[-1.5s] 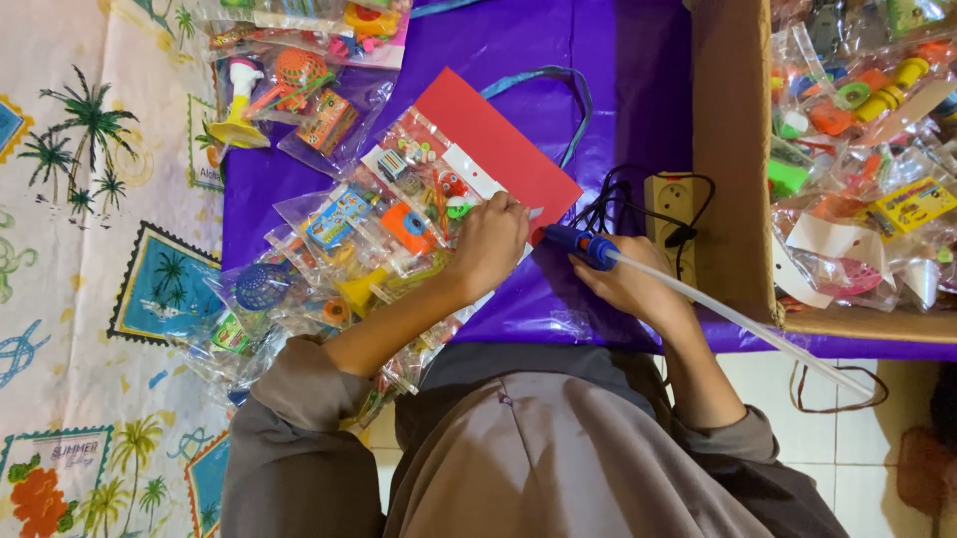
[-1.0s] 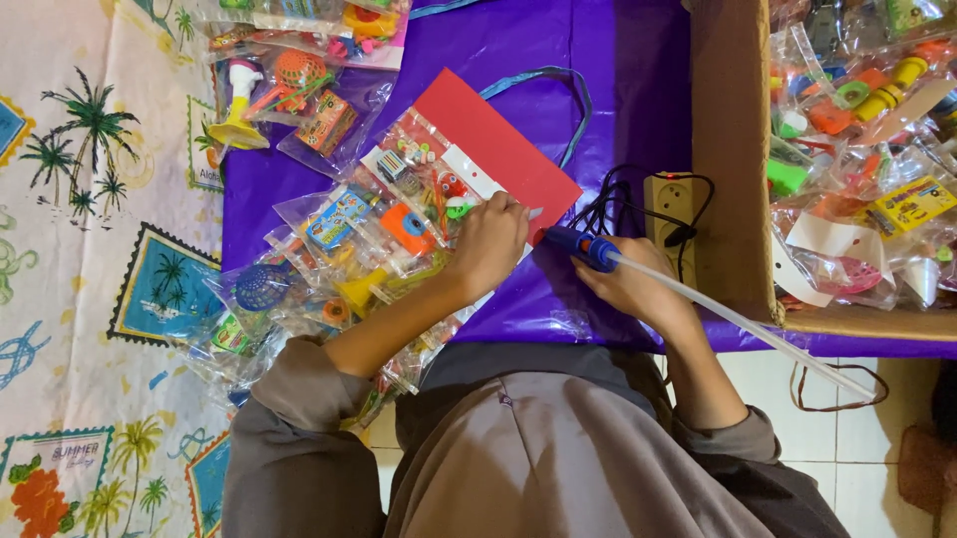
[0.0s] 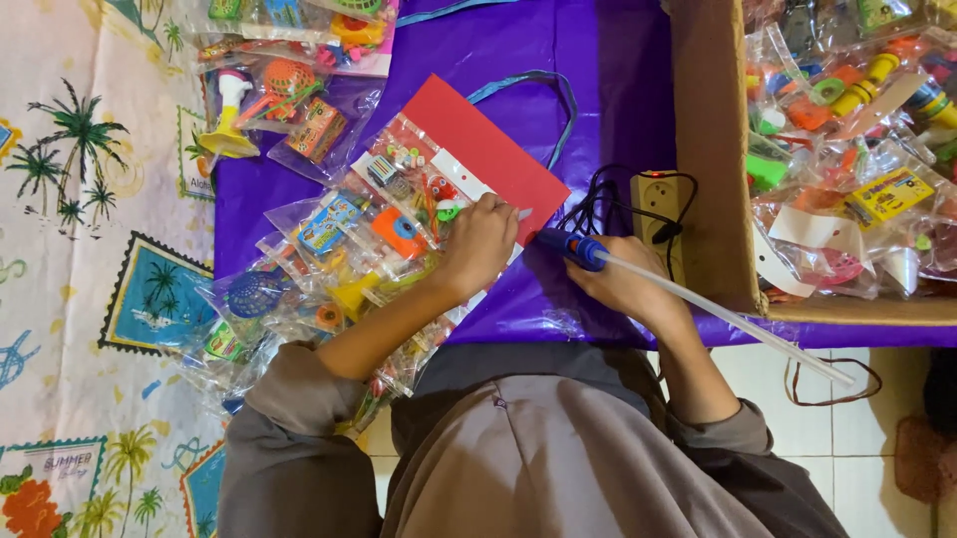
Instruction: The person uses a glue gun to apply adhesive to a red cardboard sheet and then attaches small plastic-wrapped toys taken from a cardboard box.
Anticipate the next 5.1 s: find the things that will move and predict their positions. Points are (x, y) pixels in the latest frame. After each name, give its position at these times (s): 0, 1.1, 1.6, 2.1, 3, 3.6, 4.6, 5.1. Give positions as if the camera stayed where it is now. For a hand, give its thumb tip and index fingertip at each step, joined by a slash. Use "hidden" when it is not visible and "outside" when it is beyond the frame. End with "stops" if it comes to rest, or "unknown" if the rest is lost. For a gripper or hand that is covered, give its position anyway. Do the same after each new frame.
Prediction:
blue hot glue gun: (576, 250) (574, 247) (575, 247) (580, 251) (573, 207) (541, 196) (553, 184) (553, 184)
left hand: (517, 216)/(511, 222) (519, 219)/(512, 222) (520, 219)/(511, 220) (521, 225)/(512, 219) (520, 259)/(521, 220) (529, 256)/(530, 229) (515, 231)/(504, 208) (512, 225)/(504, 211)
right hand: (564, 269)/(587, 275) (567, 269)/(582, 266) (568, 268)/(585, 266) (573, 272)/(589, 266) (566, 238)/(579, 215) (575, 216)/(559, 186) (545, 263)/(520, 225) (542, 268)/(525, 229)

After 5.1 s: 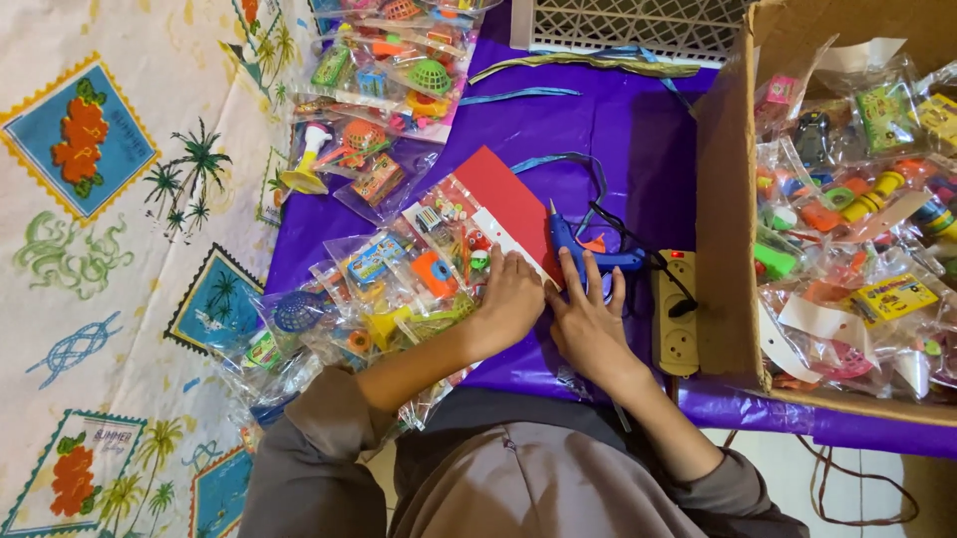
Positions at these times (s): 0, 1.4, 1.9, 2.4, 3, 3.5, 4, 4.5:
left hand: (537, 282)/(531, 268) (535, 281)/(532, 261) (535, 288)/(534, 265) (530, 292)/(532, 266) (532, 304)/(532, 266) (535, 315)/(530, 265) (551, 412)/(544, 348) (542, 393)/(538, 334)
right hand: (561, 325)/(549, 288) (560, 310)/(544, 276) (557, 321)/(546, 278) (549, 314)/(538, 272) (557, 315)/(556, 287) (556, 311)/(550, 285) stops

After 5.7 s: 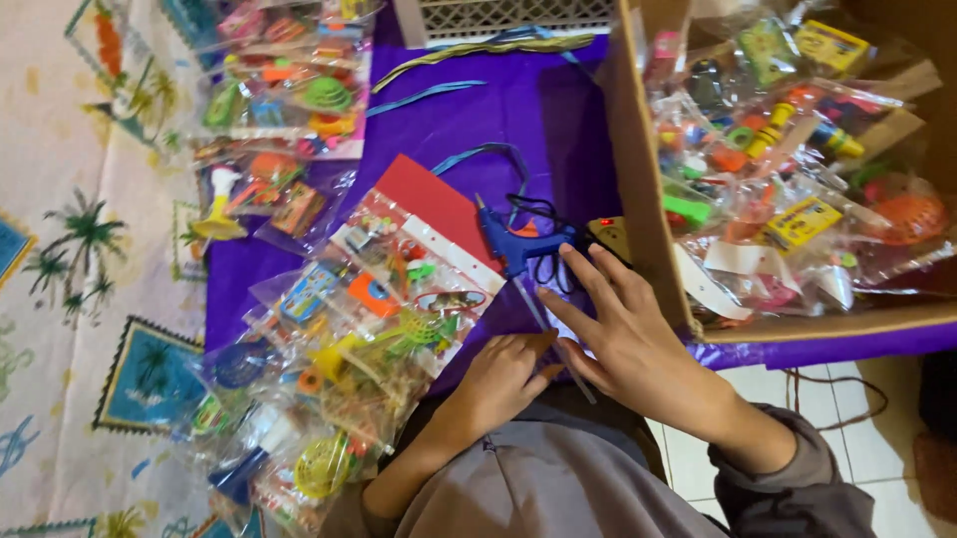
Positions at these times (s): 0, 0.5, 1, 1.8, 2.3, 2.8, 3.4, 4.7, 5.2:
left hand: (561, 369)/(552, 339) (669, 316)/(683, 285) (709, 306)/(686, 284) (706, 256)/(668, 271) (704, 254)/(665, 270) (707, 258)/(669, 273) (710, 258)/(672, 275) (700, 267)/(663, 282) (695, 267)/(658, 284)
right hand: (559, 337)/(540, 292) (729, 276)/(715, 234) (724, 250)/(709, 223) (679, 286)/(663, 251) (673, 234)/(652, 199) (697, 218)/(672, 187) (682, 260)/(655, 229) (672, 295)/(662, 264) (704, 229)/(697, 234)

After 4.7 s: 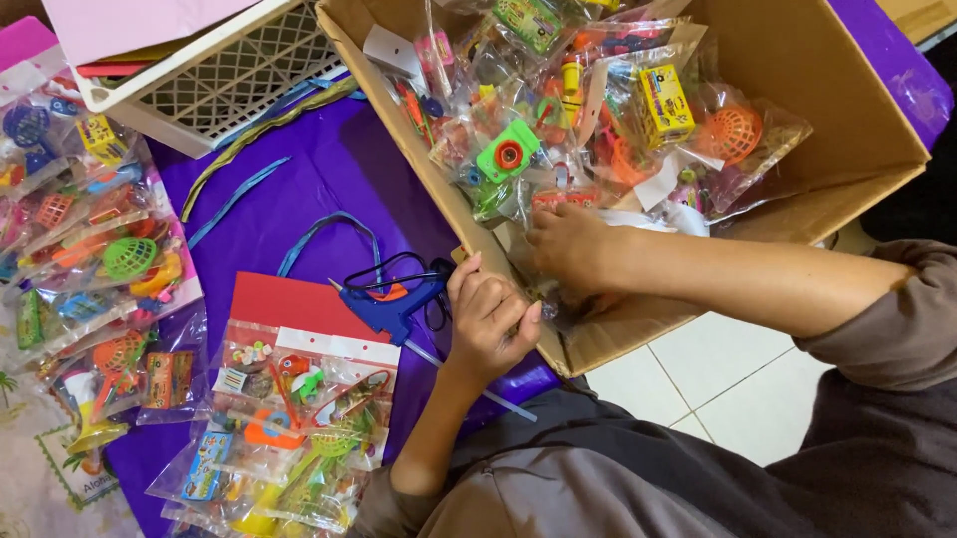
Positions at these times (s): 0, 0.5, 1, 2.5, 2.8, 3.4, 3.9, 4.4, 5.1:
bagged pink mesh ball toy: hidden hidden hidden (604, 266) (617, 272) (531, 332) (589, 255) (600, 317) (600, 317)
left hand: (536, 303)/(515, 323) (535, 301)/(513, 325) (538, 301)/(520, 320) (536, 305)/(521, 315) (531, 327)/(536, 323) (461, 372)/(493, 318) (509, 368)/(516, 349) (552, 341)/(548, 329) (546, 347)/(535, 344)
right hand: (565, 287)/(543, 261) (551, 228)/(548, 233) (522, 255)/(499, 235) (581, 299)/(594, 249) (653, 243)/(621, 231) (594, 313)/(534, 265) (663, 236)/(599, 181) (614, 236)/(575, 185) (552, 270)/(546, 266)

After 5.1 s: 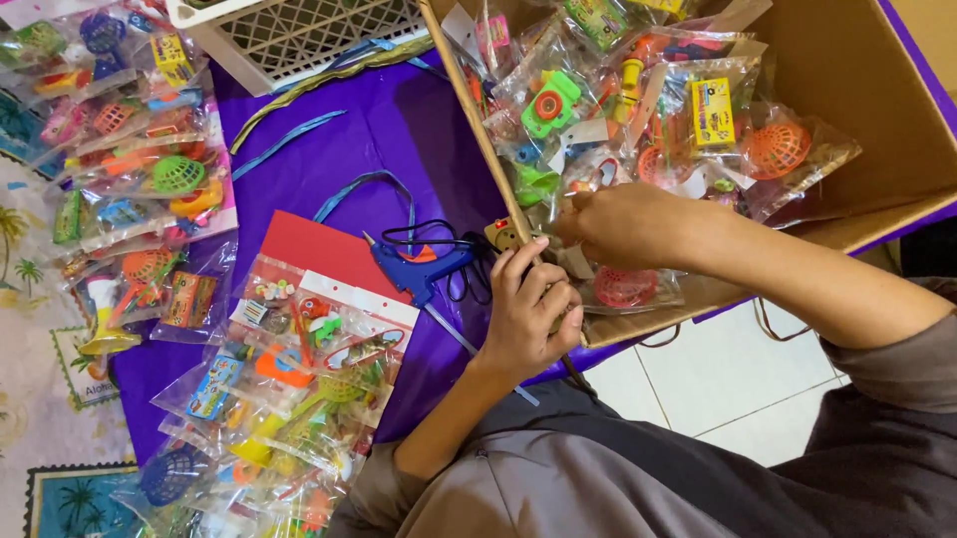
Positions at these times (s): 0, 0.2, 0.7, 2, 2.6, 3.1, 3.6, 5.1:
bagged green toy camera: (550, 105) (550, 105) (550, 105) (545, 129) (540, 152) (500, 261) (558, 172) (494, 282)
left hand: (577, 309)/(563, 309) (577, 311)/(562, 310) (578, 313)/(563, 315) (580, 325)/(580, 331) (578, 315)/(585, 292) (489, 335)/(432, 256) (492, 325)/(462, 270) (443, 351)/(434, 283)
right hand: (587, 246)/(581, 244) (592, 255)/(592, 255) (614, 281)/(603, 287) (586, 149)/(577, 149) (615, 134)/(588, 158) (557, 230)/(534, 259) (663, 142)/(642, 144) (591, 249)/(614, 249)

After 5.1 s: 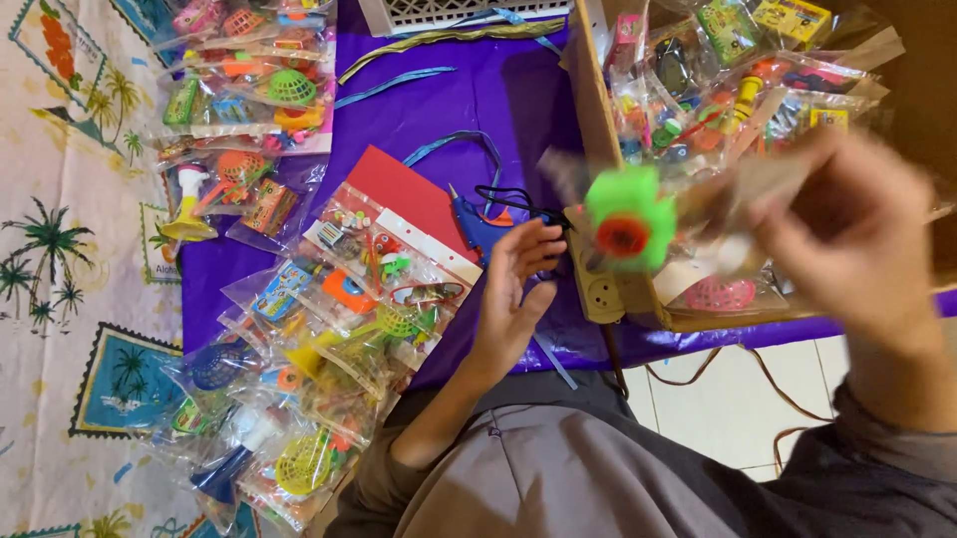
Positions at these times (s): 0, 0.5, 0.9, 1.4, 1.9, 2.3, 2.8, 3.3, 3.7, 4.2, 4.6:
bagged green toy camera: (628, 221) (491, 312) (448, 332) (453, 365) (455, 370) (455, 370) (446, 398) (468, 342) stops
left hand: (545, 284)/(539, 227) (475, 288)/(472, 278) (430, 308)/(396, 280) (471, 329)/(458, 308) (465, 353)/(448, 314) (459, 358)/(445, 322) (462, 363)/(453, 330) (487, 314)/(463, 283) stops
right hand: (739, 205)/(758, 211) (533, 296)/(542, 292) (484, 319)/(478, 313) (503, 265)/(481, 255) (512, 248)/(488, 216) (489, 258)/(471, 223) (487, 255)/(495, 245) (481, 260)/(489, 247) stops

